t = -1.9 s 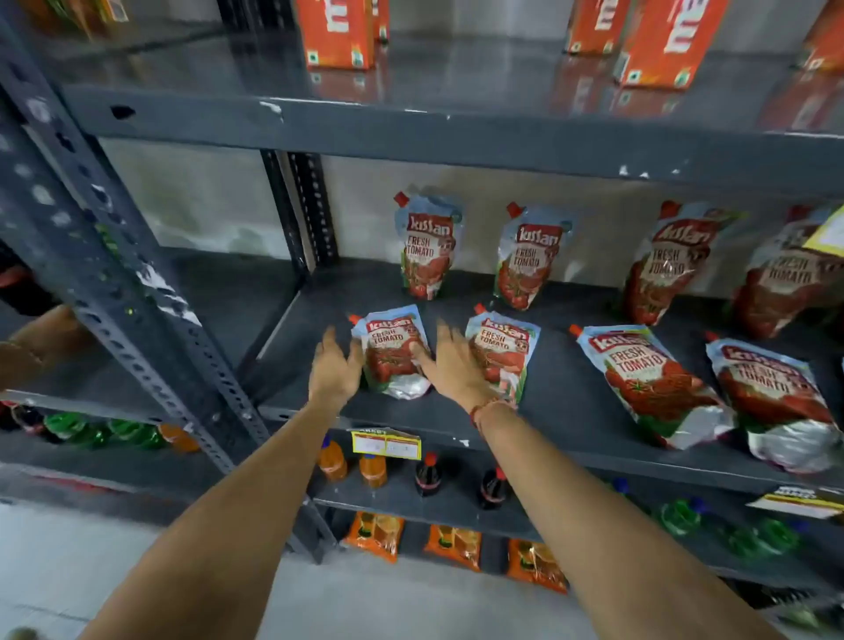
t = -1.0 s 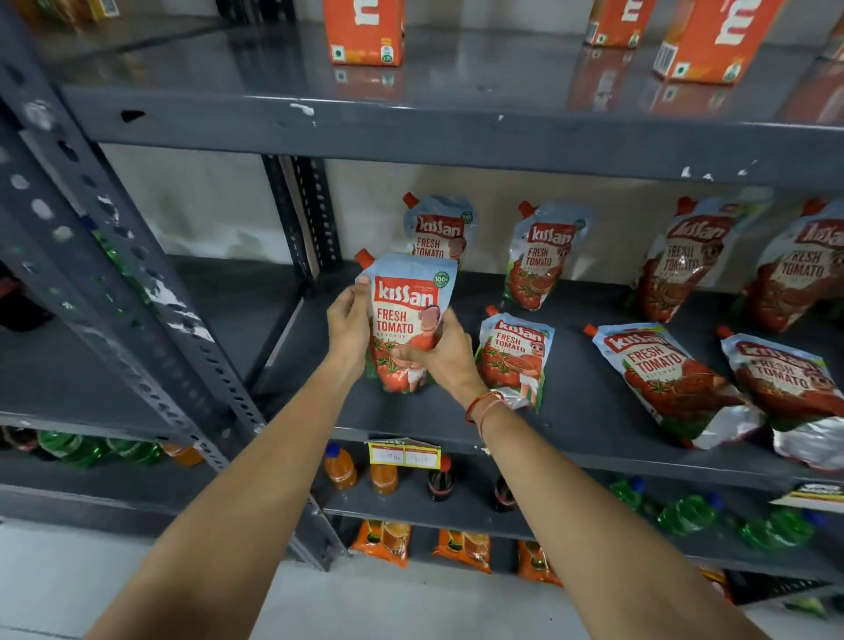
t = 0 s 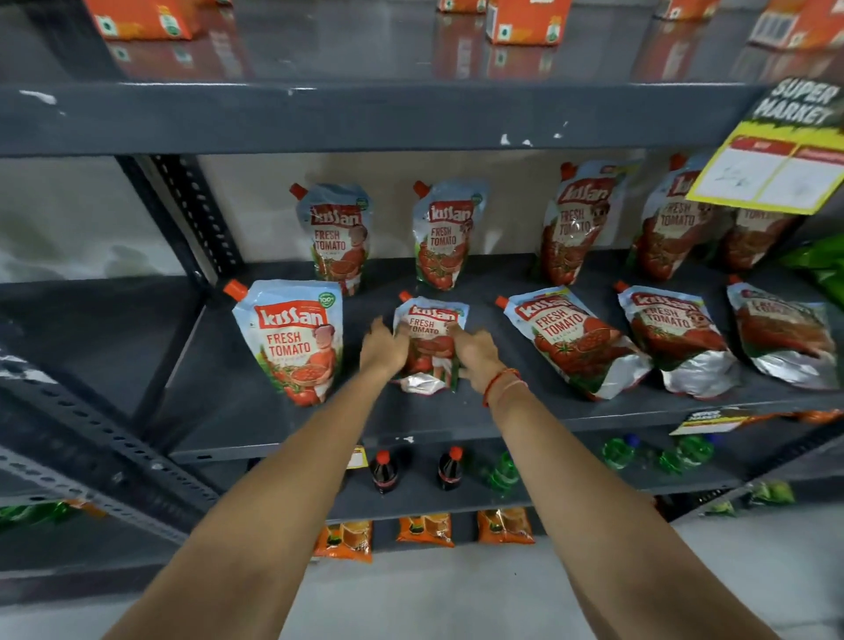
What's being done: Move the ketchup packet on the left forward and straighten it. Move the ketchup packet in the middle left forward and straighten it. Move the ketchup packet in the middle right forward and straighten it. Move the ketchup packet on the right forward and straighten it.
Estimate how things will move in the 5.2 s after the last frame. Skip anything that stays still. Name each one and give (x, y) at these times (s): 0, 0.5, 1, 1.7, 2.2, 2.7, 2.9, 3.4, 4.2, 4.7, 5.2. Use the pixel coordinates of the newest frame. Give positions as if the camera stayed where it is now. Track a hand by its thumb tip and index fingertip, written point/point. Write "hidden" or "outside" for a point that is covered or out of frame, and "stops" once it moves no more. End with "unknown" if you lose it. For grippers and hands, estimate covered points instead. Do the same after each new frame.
Kissan tomato ketchup pouch: (430, 343) (419, 313) (416, 325) (402, 329) stops
Kissan tomato ketchup pouch: (575, 340) (575, 340) (575, 340) (576, 341) (567, 342) (548, 329) (557, 317) (563, 300) (530, 304) stops
Kissan tomato ketchup pouch: (677, 338) (677, 338) (677, 338) (677, 338) (677, 338) (677, 338) (677, 338) (677, 338) (663, 335) (674, 313) (722, 286)
left hand: (404, 318)/(383, 318) (392, 300)/(394, 299) (389, 333)/(390, 334) (541, 330)/(523, 329) (540, 338)/(527, 340) (537, 296)/(526, 309) (536, 266)/(544, 278) (545, 256)/(561, 262) (653, 312)/(615, 309) (657, 280)/(661, 296) (690, 252)/(683, 271)
right hand: (446, 325)/(452, 340) (426, 334)/(438, 314) (422, 356)/(438, 336) (578, 324)/(591, 315) (585, 308)/(579, 320) (561, 308)/(563, 311) (573, 285)/(570, 281) (609, 246)/(618, 242) (671, 315)/(699, 303) (688, 280)/(690, 283) (740, 248)/(746, 243)

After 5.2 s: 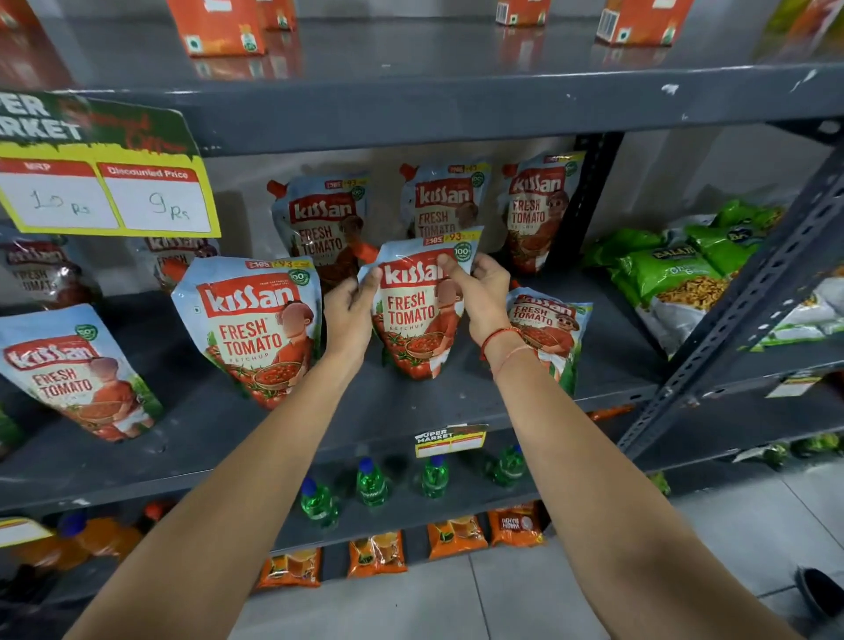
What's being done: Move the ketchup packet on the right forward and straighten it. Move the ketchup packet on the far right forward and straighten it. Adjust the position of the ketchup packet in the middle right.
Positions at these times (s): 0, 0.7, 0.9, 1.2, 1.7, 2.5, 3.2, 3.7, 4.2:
Kissan tomato ketchup pouch: (418, 303) (420, 296) (420, 296) (420, 296) (420, 296) (420, 296) (420, 296) (420, 296) (439, 311)
Kissan tomato ketchup pouch: (550, 333) (534, 340) (533, 341) (539, 333) (578, 286) (602, 296) (623, 299) stops
left hand: (378, 271)/(380, 290) (505, 319)/(492, 324) (510, 306)/(515, 330) (522, 299)/(532, 318) (539, 261)/(543, 268) (578, 370)/(557, 335) (578, 378)/(560, 348) (406, 366)/(397, 370) (436, 351)/(418, 333)
right hand: (440, 262)/(445, 257) (560, 323)/(576, 338) (567, 313)/(565, 334) (566, 303)/(561, 317) (612, 255)/(608, 260) (609, 312)/(604, 310) (622, 333)/(628, 340) (448, 351)/(476, 327) (446, 352)/(454, 336)

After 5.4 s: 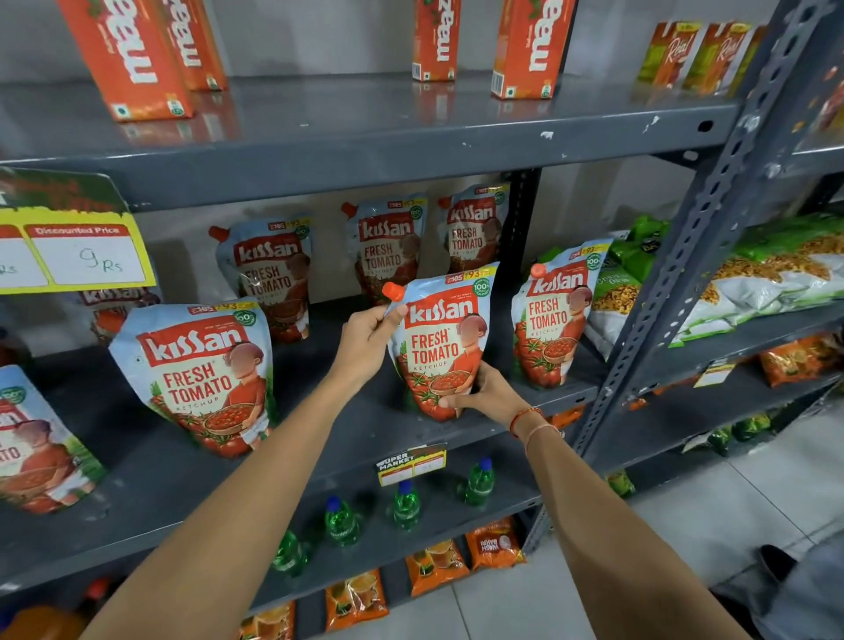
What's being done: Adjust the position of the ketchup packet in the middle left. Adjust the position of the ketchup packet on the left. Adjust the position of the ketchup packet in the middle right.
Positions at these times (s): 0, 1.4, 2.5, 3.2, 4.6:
Kissan tomato ketchup pouch: (34, 445) (34, 445) (34, 445) (34, 445) (98, 438)
Kissan tomato ketchup pouch: (200, 376) (227, 372) (313, 375) (308, 379) (303, 378)
Kissan tomato ketchup pouch: (442, 342) (450, 360) stops
left hand: (404, 308)/(414, 317) (210, 431)/(181, 394) (311, 455)/(286, 414) (297, 462)/(271, 415) (51, 516)/(50, 469)
right hand: (440, 403)/(448, 365) (218, 412)/(260, 376) (316, 438)/(334, 408) (299, 449)/(334, 403) (83, 509)/(119, 462)

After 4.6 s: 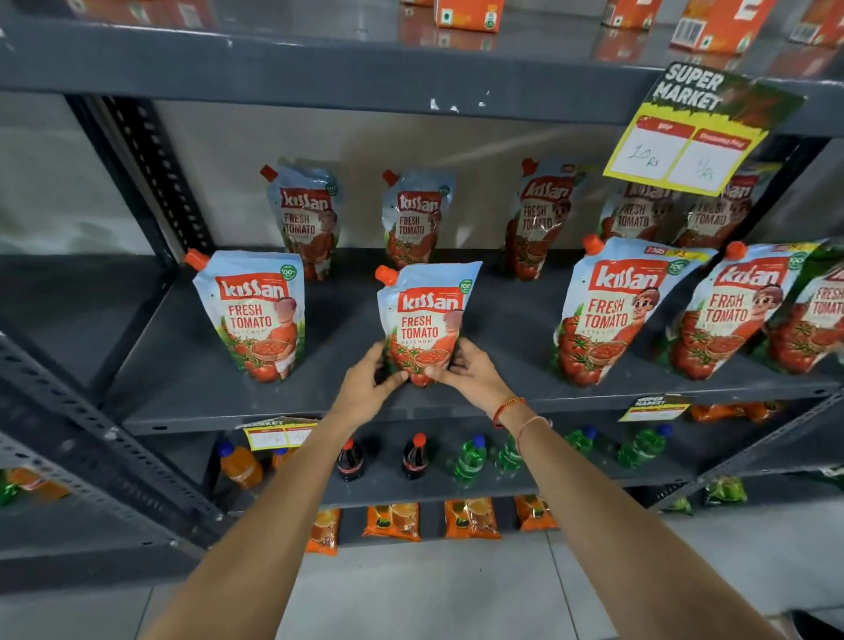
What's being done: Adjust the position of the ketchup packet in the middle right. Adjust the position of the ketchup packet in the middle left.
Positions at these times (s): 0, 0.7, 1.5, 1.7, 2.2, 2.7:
Kissan tomato ketchup pouch: (252, 314) (252, 314) (266, 313) (282, 323) stops
left hand: (408, 371)/(396, 336) (412, 377)/(398, 347) (264, 364)/(243, 339) (276, 374)/(262, 354) (279, 385)/(266, 365) (266, 389)/(250, 371)
right hand: (423, 372)/(433, 344) (427, 376)/(458, 339) (278, 364)/(296, 329) (289, 372)/(306, 336) (293, 380)/(314, 350) (318, 379)/(332, 368)

